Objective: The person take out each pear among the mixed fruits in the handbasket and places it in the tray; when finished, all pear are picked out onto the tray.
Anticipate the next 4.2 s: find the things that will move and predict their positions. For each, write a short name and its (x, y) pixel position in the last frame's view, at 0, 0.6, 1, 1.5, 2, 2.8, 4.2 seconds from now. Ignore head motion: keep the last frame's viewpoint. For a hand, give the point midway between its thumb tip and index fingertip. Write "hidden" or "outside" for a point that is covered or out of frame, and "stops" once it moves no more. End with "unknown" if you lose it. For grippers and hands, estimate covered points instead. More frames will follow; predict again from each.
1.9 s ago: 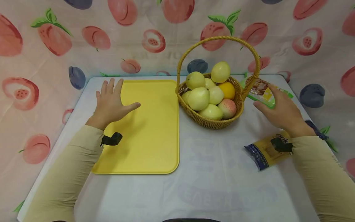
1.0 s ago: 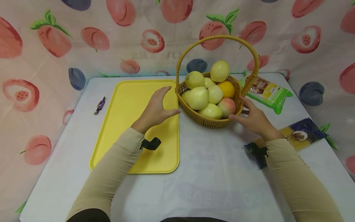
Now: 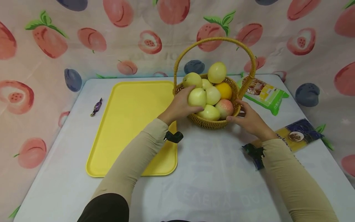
pale yellow-green pear: (197, 98) (197, 98) (195, 98) (190, 98) (182, 99) (158, 97) (161, 87)
left hand: (200, 96) (201, 97) (199, 96) (193, 98) (184, 99) (161, 96) (162, 85)

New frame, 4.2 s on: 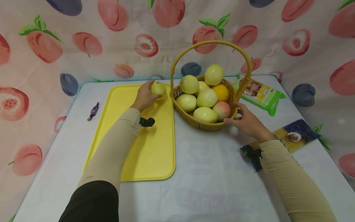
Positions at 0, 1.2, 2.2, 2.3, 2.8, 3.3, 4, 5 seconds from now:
left hand: (159, 88) (159, 84) (162, 82) (161, 81) (159, 81) (155, 82) (160, 93) (190, 96)

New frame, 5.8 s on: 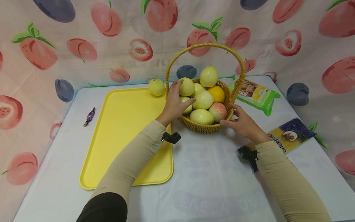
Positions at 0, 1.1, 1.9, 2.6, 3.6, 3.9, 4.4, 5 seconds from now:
pale yellow-green pear: (186, 87) (186, 87) (190, 87) (187, 99) (145, 103) (133, 101) (123, 97) (124, 93)
left hand: (190, 89) (187, 82) (193, 85) (191, 95) (149, 101) (136, 97) (125, 93) (127, 88)

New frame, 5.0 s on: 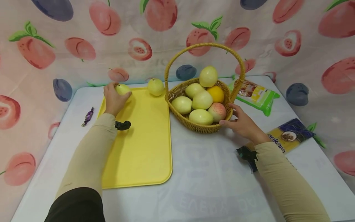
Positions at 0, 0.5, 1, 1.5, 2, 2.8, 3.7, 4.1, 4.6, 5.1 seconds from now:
left hand: (126, 88) (126, 87) (124, 86) (125, 84) (127, 84) (138, 93) (189, 115) (202, 116) (207, 114) (205, 116)

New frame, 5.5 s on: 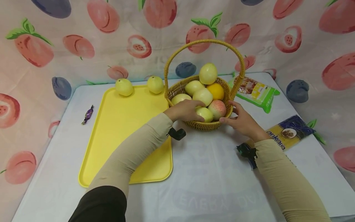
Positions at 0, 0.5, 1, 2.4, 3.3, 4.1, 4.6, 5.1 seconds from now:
pale yellow-green pear: (202, 115) (203, 114) (202, 112) (184, 102) (153, 98) (151, 97) (153, 98) (155, 98)
left hand: (206, 113) (208, 113) (207, 111) (186, 100) (155, 95) stops

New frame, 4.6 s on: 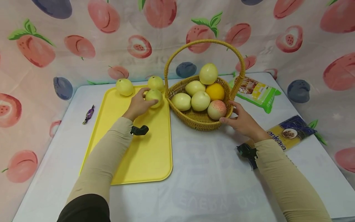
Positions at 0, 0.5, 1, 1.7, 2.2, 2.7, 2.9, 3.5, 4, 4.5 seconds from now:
left hand: (155, 95) (156, 94) (157, 93) (155, 87) (170, 96) (194, 100) (199, 100) (207, 97) (207, 99) (206, 100)

